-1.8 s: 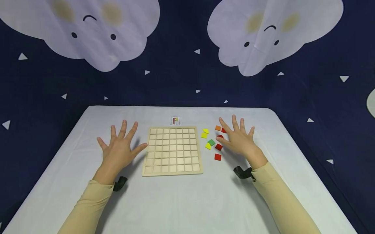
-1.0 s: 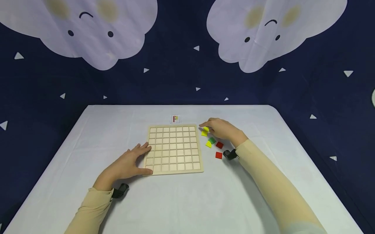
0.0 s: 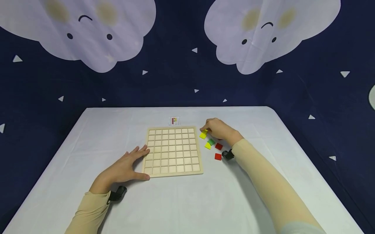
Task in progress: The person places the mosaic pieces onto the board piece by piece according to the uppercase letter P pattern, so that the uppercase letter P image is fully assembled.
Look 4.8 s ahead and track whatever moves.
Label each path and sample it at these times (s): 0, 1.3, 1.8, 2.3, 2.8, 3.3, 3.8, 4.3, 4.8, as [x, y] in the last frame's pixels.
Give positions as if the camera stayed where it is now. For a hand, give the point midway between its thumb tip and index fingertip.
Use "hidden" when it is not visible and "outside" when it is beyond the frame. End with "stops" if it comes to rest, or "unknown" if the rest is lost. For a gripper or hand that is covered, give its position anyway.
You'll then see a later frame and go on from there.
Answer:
yellow square mosaic tile: [205, 131] [203, 132] [204, 131] [204, 131] [198, 130] [186, 132] [178, 136] stops
right hand: [204, 131] [204, 132] [203, 134] [204, 132] [197, 131] [186, 133] [177, 137] stops

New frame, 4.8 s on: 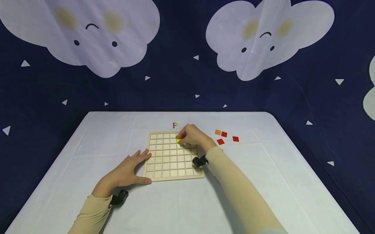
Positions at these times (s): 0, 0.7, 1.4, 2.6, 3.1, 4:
right hand: [178, 142] [178, 142] [178, 142] [178, 142] [186, 133] [219, 131]

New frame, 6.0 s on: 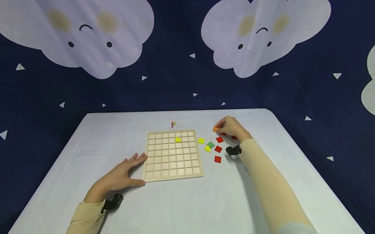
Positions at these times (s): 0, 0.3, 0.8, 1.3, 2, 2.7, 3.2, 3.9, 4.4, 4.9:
orange square mosaic tile: [216, 129] [211, 128] [200, 126] [188, 130] [175, 136] [172, 139] stops
right hand: [216, 130] [212, 129] [200, 128] [189, 130] [175, 137] [172, 140] stops

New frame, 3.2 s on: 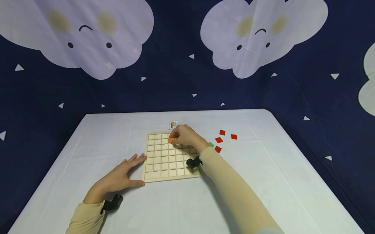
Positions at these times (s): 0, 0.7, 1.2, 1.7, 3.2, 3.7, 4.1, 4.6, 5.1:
right hand: [171, 141] [171, 141] [171, 142] [170, 142] [216, 130] [223, 133] stops

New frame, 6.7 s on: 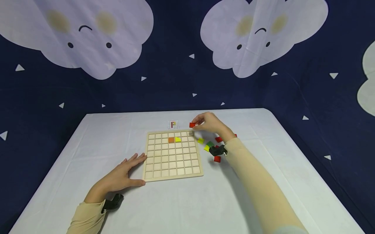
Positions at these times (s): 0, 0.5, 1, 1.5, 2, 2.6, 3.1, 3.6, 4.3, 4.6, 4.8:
red square mosaic tile: [192, 125] [181, 127] [170, 132] [166, 137] [165, 139] stops
right hand: [193, 126] [182, 129] [171, 134] [166, 139] [165, 141] [165, 142] [165, 142] [165, 142] [174, 137] [186, 132] [195, 131]

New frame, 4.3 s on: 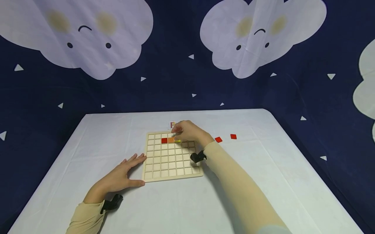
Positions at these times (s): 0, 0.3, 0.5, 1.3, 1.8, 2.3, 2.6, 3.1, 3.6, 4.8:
red square mosaic tile: [233, 136] [233, 136] [233, 136] [233, 136] [233, 136] [233, 137] [233, 136] [233, 136] [233, 135] [190, 126]
right hand: [173, 137] [186, 132] [195, 131] [229, 135] [235, 137] [236, 137] [236, 137] [235, 137] [235, 136] [194, 128]

